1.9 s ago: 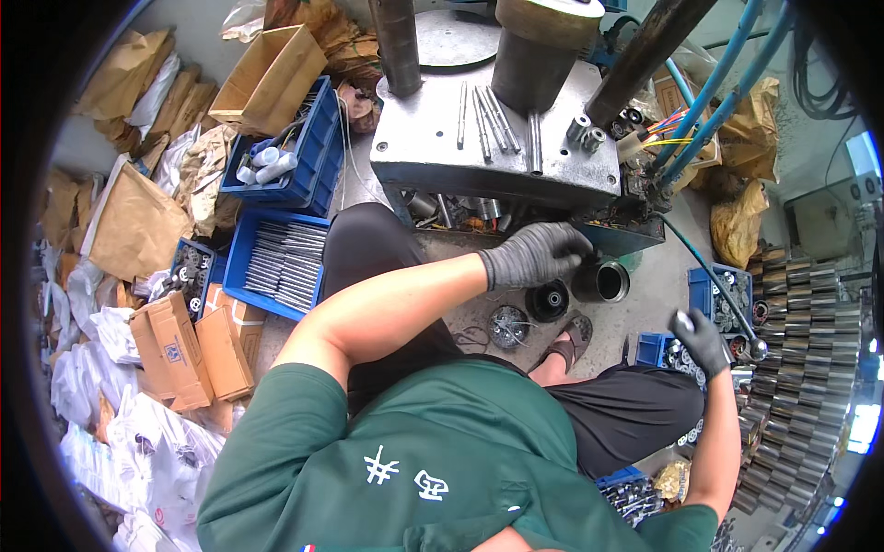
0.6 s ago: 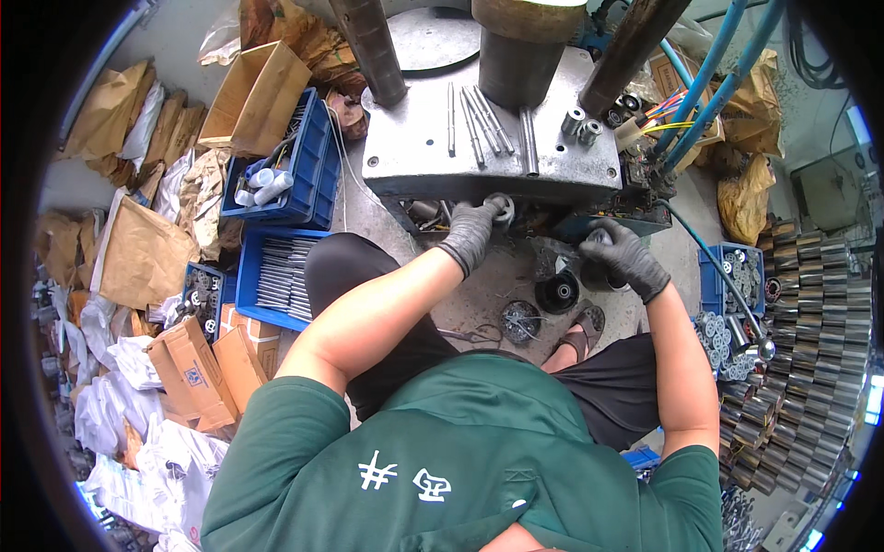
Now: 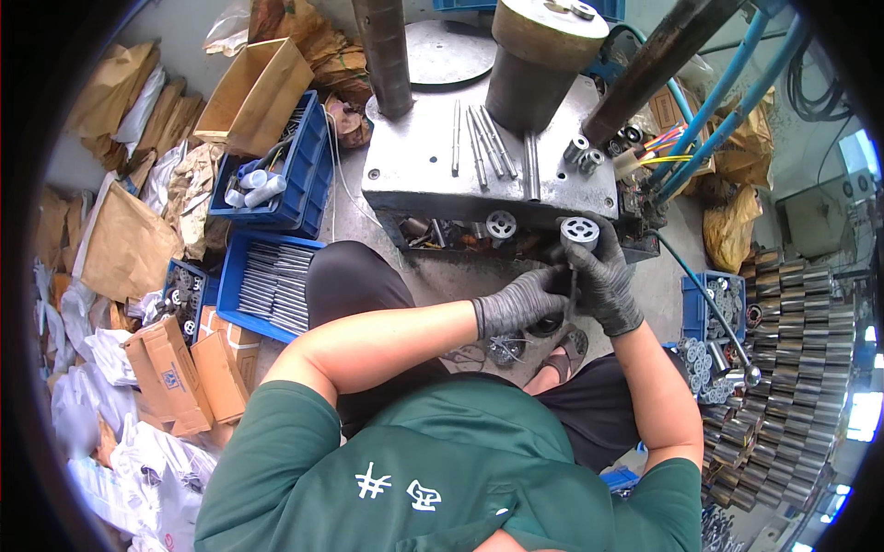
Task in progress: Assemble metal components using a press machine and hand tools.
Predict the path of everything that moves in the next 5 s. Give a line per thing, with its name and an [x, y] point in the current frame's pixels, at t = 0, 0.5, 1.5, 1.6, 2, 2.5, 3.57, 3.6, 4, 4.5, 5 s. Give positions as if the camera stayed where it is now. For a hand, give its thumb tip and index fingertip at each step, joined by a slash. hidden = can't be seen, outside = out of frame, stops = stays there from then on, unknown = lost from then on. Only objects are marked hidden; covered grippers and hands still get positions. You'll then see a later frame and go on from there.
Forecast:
perforated metal disc: [580, 230] [609, 198] [560, 12] stops
steel shaft with bearing: [572, 293] [547, 251] [556, 231] [557, 230] [558, 230] [552, 229] [551, 227] [552, 227] [535, 210] outside outside
dark steel sleeve tube: [532, 167] [532, 167] [540, 169] [542, 169] [542, 169] [533, 169] [533, 171] [535, 169] [555, 161] outside outside
blue press lever with ball knob: [706, 297] [706, 297] [706, 297] [706, 297] [706, 297] [706, 297] [706, 297] [706, 297] [705, 294] [726, 249] [720, 224]
left hand: [562, 303]/[575, 282] [555, 264]/[558, 263] [564, 242]/[559, 237] [563, 240]/[557, 232] [562, 240]/[550, 222] [559, 242]/[557, 234] [564, 237]/[564, 231] [563, 237]/[564, 230] [538, 218]/[541, 183] outside outside
right hand: [567, 251]/[580, 216] [619, 207]/[631, 189] [584, 12]/[588, 8] [593, 20]/[592, 17] [600, 198]/[598, 185] [588, 39]/[598, 23] [594, 23]/[617, 12] [606, 35]/[629, 26] [736, 338]/[741, 340] [777, 203]/[800, 192] [783, 150]/[774, 167]

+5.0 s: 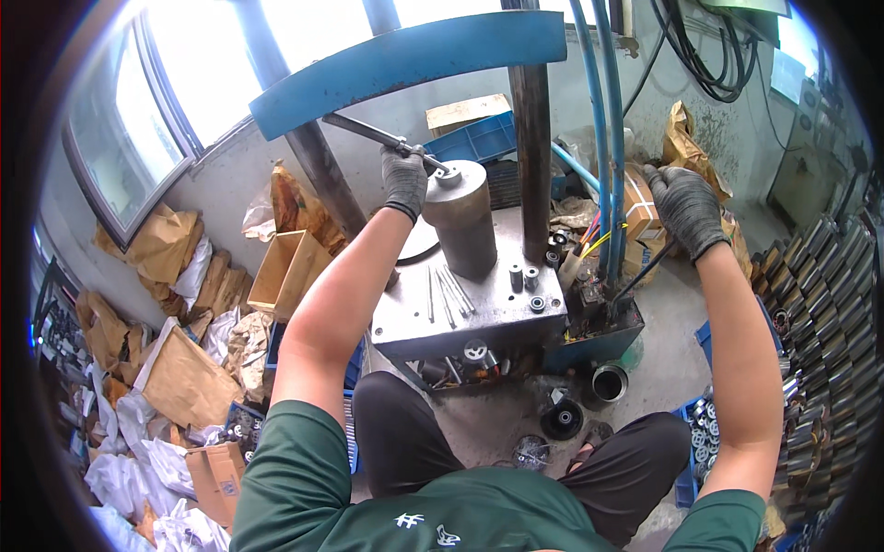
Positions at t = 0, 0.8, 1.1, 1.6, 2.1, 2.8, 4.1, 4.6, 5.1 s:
steel shaft with bearing: [421, 157] [428, 149] [433, 149] [441, 145] [442, 137] stops
dark steel sleeve tube: [362, 130] [379, 106] [388, 97] [426, 79] [428, 76] [436, 92] [441, 100] [442, 100] [443, 111]
blue press lever with ball knob: [648, 268] [650, 270] [646, 271] [646, 307] [639, 331] [642, 354] [641, 285] [636, 350] [637, 350]
left hand: [421, 148]/[405, 139] [429, 140]/[416, 133] [433, 139]/[421, 128] [447, 135]/[437, 125] [449, 134]/[435, 120] [453, 137]/[448, 136] [456, 139]/[443, 126] stops
right hand: [648, 167]/[661, 184] [659, 192]/[659, 192] [661, 199]/[659, 195] [680, 287]/[673, 261] [670, 375]/[660, 354] [659, 420]/[661, 416] [691, 210]/[686, 185] [655, 425]/[660, 421] [666, 420]/[661, 412]

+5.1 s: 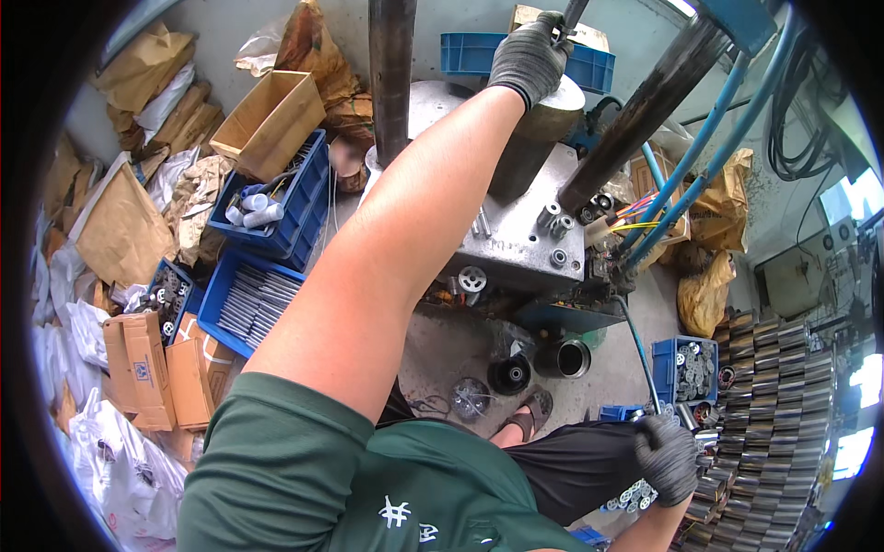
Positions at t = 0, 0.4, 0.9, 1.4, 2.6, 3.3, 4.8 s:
perforated metal disc: [551, 81] [551, 81] [551, 81] [551, 81] [551, 81] [551, 81] [516, 308]
steel shaft with bearing: [559, 40] [553, 36] [556, 50] [553, 50] [554, 60] [553, 60] [523, 292]
dark steel sleeve tube: [573, 14] [564, 17] [565, 19] [558, 21] [561, 29] [558, 31] [528, 186]
blue press lever with ball knob: [641, 355] [649, 344] [682, 312] [633, 362] [643, 358] [643, 351] [678, 282]
left hand: [570, 44]/[558, 24] [553, 40]/[554, 24] [552, 27]/[549, 23] [555, 25]/[561, 34] [551, 42]/[562, 49] [546, 43]/[560, 50] [527, 235]/[529, 267]
right hand: [644, 435]/[642, 426] [680, 399]/[685, 378] [751, 277]/[756, 259] [627, 440]/[630, 437] [648, 430]/[648, 418] [655, 422]/[654, 407] [739, 211]/[749, 212]

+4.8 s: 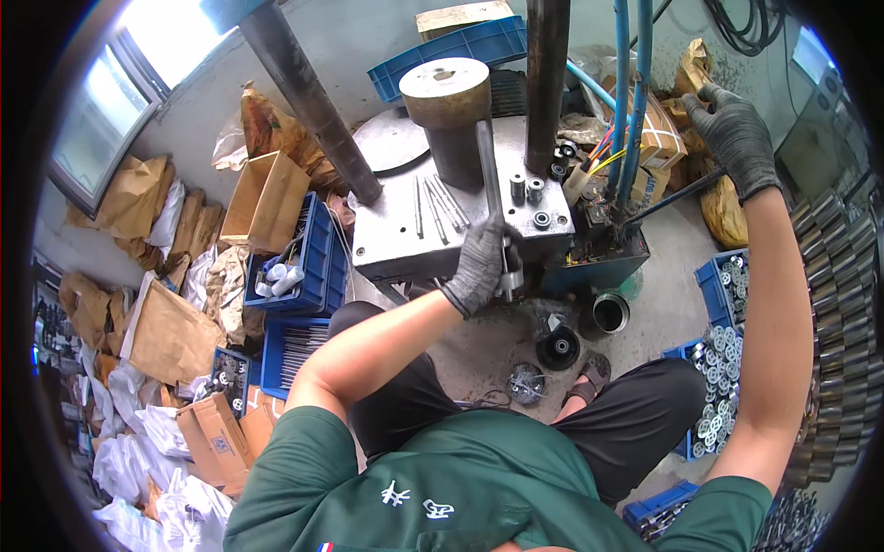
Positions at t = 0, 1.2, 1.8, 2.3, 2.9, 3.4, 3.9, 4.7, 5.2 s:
perforated metal disc: [511, 280] [392, 195] [400, 196] [392, 196] [384, 196] stops
steel shaft with bearing: [506, 262] [374, 199] [388, 196] [377, 200] [368, 201] stops
dark steel sleeve tube: [489, 168] [484, 213] stops
blue press lever with ball knob: [673, 199] [687, 278] stops
plain steel shaft: [418, 207] [418, 207] [418, 207] [418, 207] [417, 199] [410, 184] [539, 260] [532, 258] [542, 250]
small ball bearing: [541, 219] [541, 219] [541, 219] [545, 219] [538, 186] [547, 177] [550, 206] hidden hidden
left hand: [495, 211]/[514, 239] [352, 197]/[351, 197] [361, 192]/[364, 199] [342, 196]/[347, 204] [424, 222]/[416, 205] [378, 190]/[381, 181] [538, 302]/[556, 274] [525, 287]/[535, 270] [520, 280]/[529, 270]
right hand: [687, 98]/[704, 95] [559, 253]/[556, 234] [567, 236]/[571, 222] [555, 227]/[563, 221] [544, 194]/[549, 182] [555, 184]/[556, 180] [569, 214]/[565, 199] [549, 222]/[537, 216] [546, 231]/[535, 219]

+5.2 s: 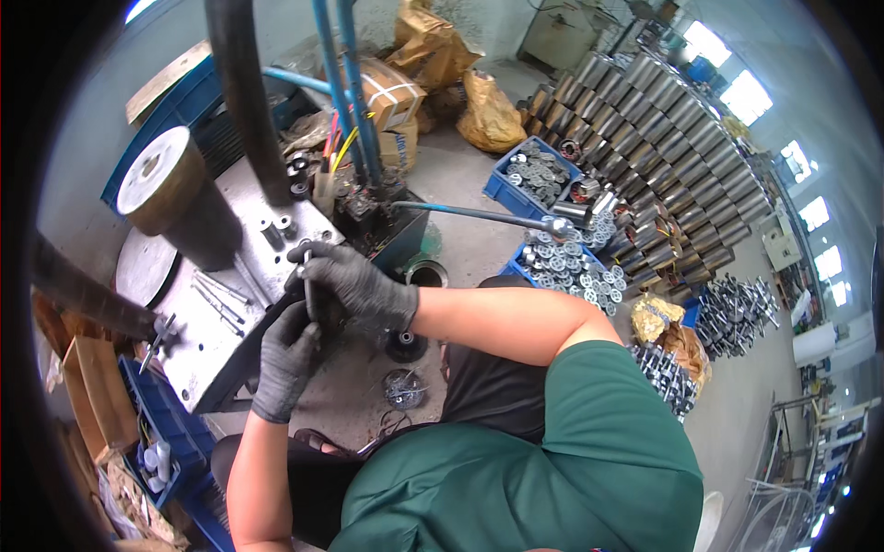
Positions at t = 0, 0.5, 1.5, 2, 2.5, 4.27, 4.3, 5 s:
perforated metal disc: [277, 344] [277, 344] [265, 270] [261, 217] [161, 165] [151, 165] stops
dark steel sleeve tube: [253, 282] [253, 282] [249, 285] [263, 272] [269, 270] hidden hidden [117, 66]
blue press lever with ball knob: [477, 214] [477, 214] [477, 214] [477, 214] [477, 214] [426, 160] [424, 160] [434, 211]
plain steel shaft: [311, 293] [206, 300] [324, 344] [331, 317] [326, 302] [144, 139] [143, 139] [147, 131]
small ball bearing: hidden hidden [269, 365] [276, 343] [261, 327] hidden hidden hidden
left hand: [317, 326]/[319, 310] [241, 320]/[207, 292] [322, 366]/[305, 337] [324, 335]/[307, 314] [313, 317]/[308, 302] [127, 134]/[116, 126] [129, 131]/[120, 124] [145, 124]/[129, 110]
right hand: [306, 266]/[290, 262] [293, 326]/[295, 329] [364, 348]/[365, 340] [277, 200]/[271, 193] [189, 149]/[180, 140] [418, 76]/[424, 51] [425, 77]/[427, 58] [497, 246]/[477, 222]

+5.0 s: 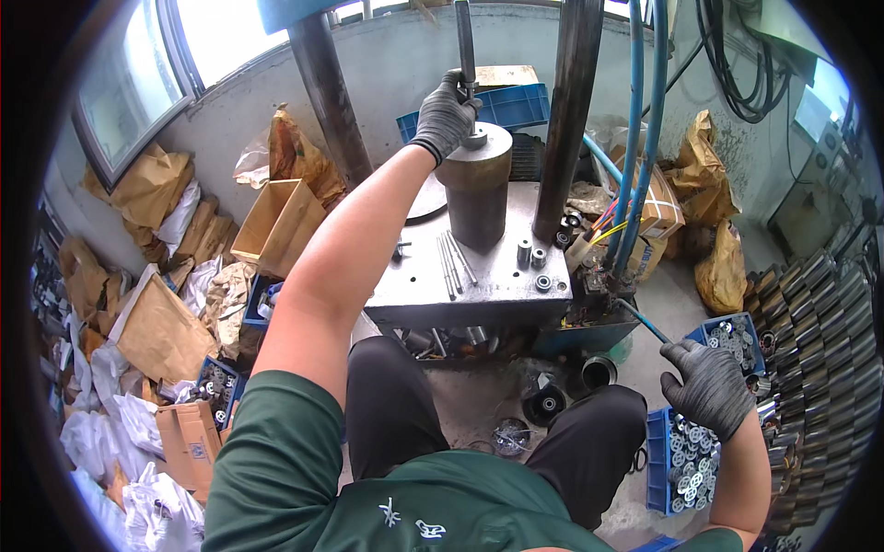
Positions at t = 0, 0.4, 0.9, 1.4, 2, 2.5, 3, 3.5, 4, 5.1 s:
dark steel sleeve tube: [466, 39] [468, 49] [470, 53] [474, 62] hidden hidden hidden hidden hidden hidden
blue press lever with ball knob: [648, 324] [650, 347] [645, 354] [647, 354] [648, 347] [668, 291] [645, 353] [647, 347] [647, 342] [651, 348]
plain steel shaft: [470, 106] [471, 107] [472, 101] [475, 100] hidden hidden [474, 124] stops
left hand: [478, 104]/[468, 82] [479, 105]/[476, 104] [478, 107]/[476, 107] [482, 105]/[478, 104] [480, 110]/[476, 107] [484, 90]/[474, 83] [462, 86]/[476, 92] [462, 86]/[472, 90] [469, 94]/[476, 100] [467, 102]/[480, 104]
right hand: [673, 375]/[672, 350] [665, 416]/[667, 407] [652, 428]/[665, 434] [653, 424]/[668, 433] [673, 396]/[676, 386] [719, 239]/[715, 211] [657, 437]/[661, 435] [665, 421]/[662, 412] [670, 408]/[665, 394] [672, 415]/[663, 403]

